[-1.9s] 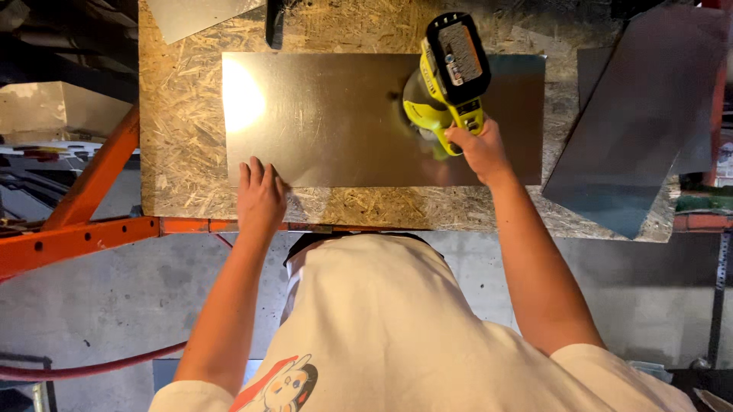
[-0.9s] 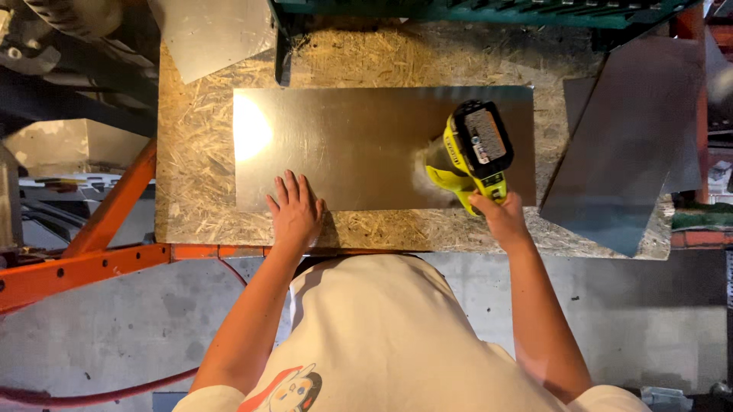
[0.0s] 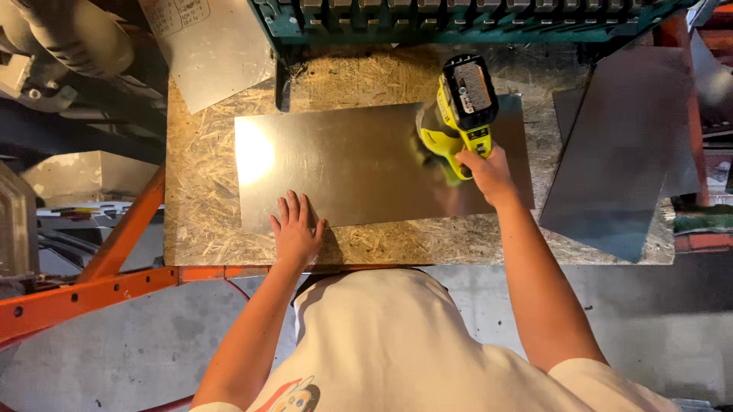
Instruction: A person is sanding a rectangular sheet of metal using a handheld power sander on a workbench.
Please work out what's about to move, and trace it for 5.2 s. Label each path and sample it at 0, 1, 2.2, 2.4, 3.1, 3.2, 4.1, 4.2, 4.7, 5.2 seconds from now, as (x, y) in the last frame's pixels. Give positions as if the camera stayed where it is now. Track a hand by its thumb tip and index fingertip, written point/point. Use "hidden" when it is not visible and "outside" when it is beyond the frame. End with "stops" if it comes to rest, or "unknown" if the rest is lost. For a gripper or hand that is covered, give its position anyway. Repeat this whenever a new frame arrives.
yellow-green cordless power sander: (460, 117) (444, 162) (513, 121) (507, 110) (470, 134) (470, 136) (617, 131) (632, 130) (631, 139) (626, 90)
right hand: (459, 153)/(465, 153) (447, 209)/(448, 199) (499, 164)/(504, 165) (496, 154)/(500, 159) (481, 170)/(472, 170) (481, 172)/(470, 171) (641, 196)/(621, 203) (653, 196)/(635, 206) (650, 218)/(649, 213) (530, 115)/(535, 101)

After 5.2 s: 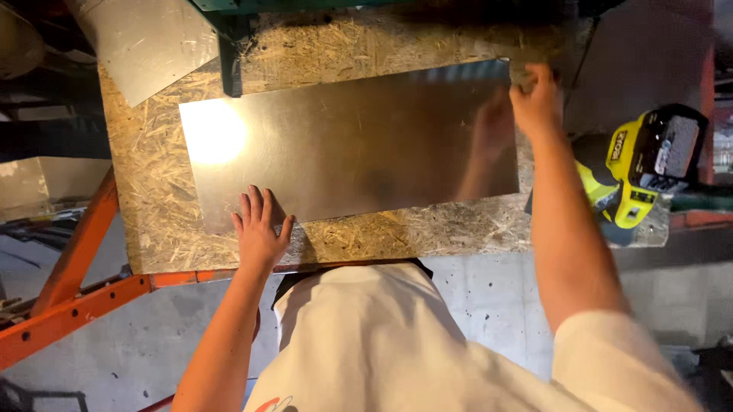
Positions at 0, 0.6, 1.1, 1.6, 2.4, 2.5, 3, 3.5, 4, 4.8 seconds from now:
shiny rectangular metal sheet: (353, 145) (356, 147) (384, 158) (352, 227) (434, 198) (439, 172) (342, 119) (327, 151) (329, 170) (330, 172)
left hand: (291, 218)/(266, 189) (291, 218)/(266, 189) (278, 214)/(267, 195) (225, 223)/(278, 202) (274, 208)/(273, 215) (295, 209)/(297, 203) (332, 211)/(322, 237) (316, 229)/(318, 243) (323, 225)/(322, 217) (314, 218)/(302, 191)
right hand: (518, 86)/(525, 68) (505, 59)/(513, 56) (533, 107)/(560, 80) (637, 274)/(594, 234) (701, 280)/(664, 286) (716, 204)/(673, 209) (571, 203)/(597, 190) (533, 199)/(547, 187) (489, 196)/(498, 191) (574, 223)/(603, 230)

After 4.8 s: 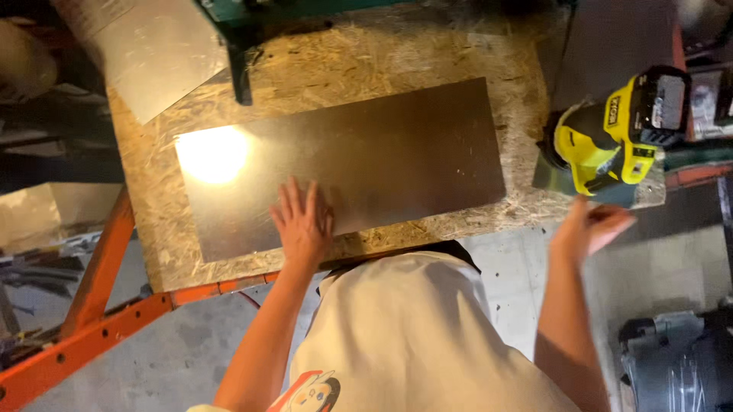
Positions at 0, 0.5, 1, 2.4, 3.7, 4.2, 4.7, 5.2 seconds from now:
yellow-green cordless power sander: (616, 132) (621, 129) (488, 124) (276, 161) (213, 212) (202, 230) (195, 205) (185, 164)
left hand: (331, 214)/(319, 188) (330, 203)/(306, 177) (341, 196)/(332, 180) (286, 212)/(293, 204) (243, 247)/(226, 247) (238, 262)/(220, 262) (232, 236)/(215, 236) (227, 196)/(208, 198)
right hand: (579, 195)/(607, 198) (613, 156)/(627, 151) (471, 165)/(481, 147) (449, 164)/(463, 138) (430, 172)/(462, 137) stops

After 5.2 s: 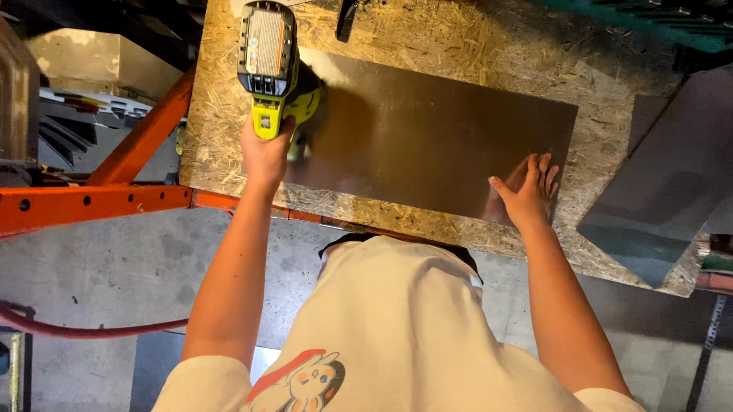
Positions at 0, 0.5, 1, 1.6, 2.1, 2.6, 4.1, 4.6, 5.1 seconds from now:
yellow-green cordless power sander: (275, 71) (283, 51) (307, 55) (321, 75) (324, 104) (315, 124) (341, 142) (351, 117) (362, 94)
left hand: (300, 118)/(283, 114) (307, 97)/(290, 89) (323, 98)/(306, 88) (330, 121)/(318, 114) (331, 146)/(321, 144) (328, 168)/(316, 163) (353, 189)/(344, 178) (359, 167)/(352, 156) (368, 144)/(361, 134)

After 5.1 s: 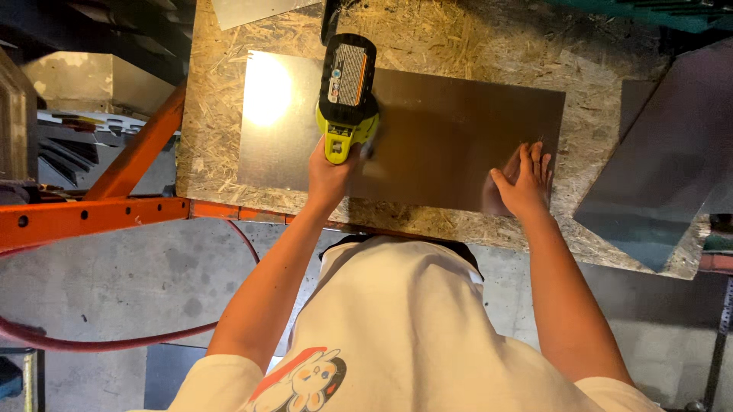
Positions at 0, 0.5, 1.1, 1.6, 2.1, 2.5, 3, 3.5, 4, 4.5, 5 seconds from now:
yellow-green cordless power sander: (348, 97) (356, 77) (384, 74) (403, 103) (402, 129) (392, 144) (392, 160) (402, 165) (418, 152) (420, 115) (430, 91)
left hand: (357, 146)/(350, 137) (367, 128)/(357, 120) (389, 126)/(377, 116) (401, 149)/(388, 136) (395, 175)/(389, 165) (392, 190)/(385, 178) (394, 209)/(388, 194) (404, 211)/(396, 198) (416, 198)/(410, 187) (425, 168)/(412, 160) (436, 144)/(423, 135)
right hand: (493, 169)/(525, 143) (500, 171)/(527, 145) (494, 176)/(524, 146) (494, 175)/(522, 145) (494, 174)/(524, 144) (492, 174)/(525, 143) (493, 174)/(525, 144) (490, 174)/(523, 144) (493, 175)/(524, 142) (502, 174)/(523, 147) (527, 184)/(529, 168)

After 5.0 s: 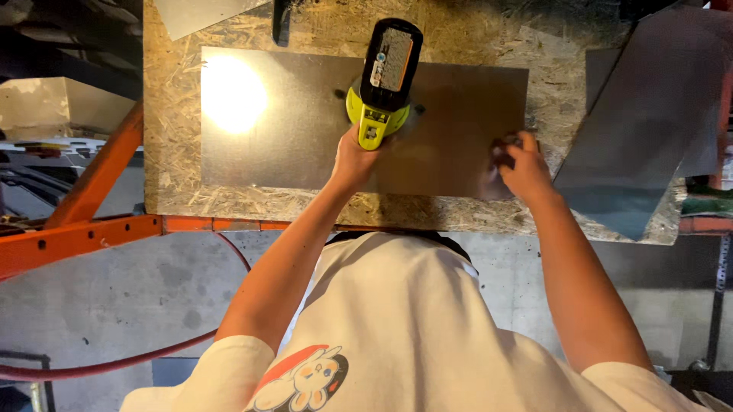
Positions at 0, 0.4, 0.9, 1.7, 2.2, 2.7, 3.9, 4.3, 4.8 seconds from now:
yellow-green cordless power sander: (384, 84) (396, 68) (423, 70) (411, 120) (411, 145) (425, 144) (449, 77) (461, 65) (474, 75)
left hand: (396, 136)/(383, 128) (408, 122)/(393, 113) (430, 125)/(415, 114) (414, 175)/(402, 162) (411, 195)/(403, 183) (427, 195)/(416, 182) (453, 134)/(440, 122) (465, 122)/(452, 110) (472, 133)/(461, 121)

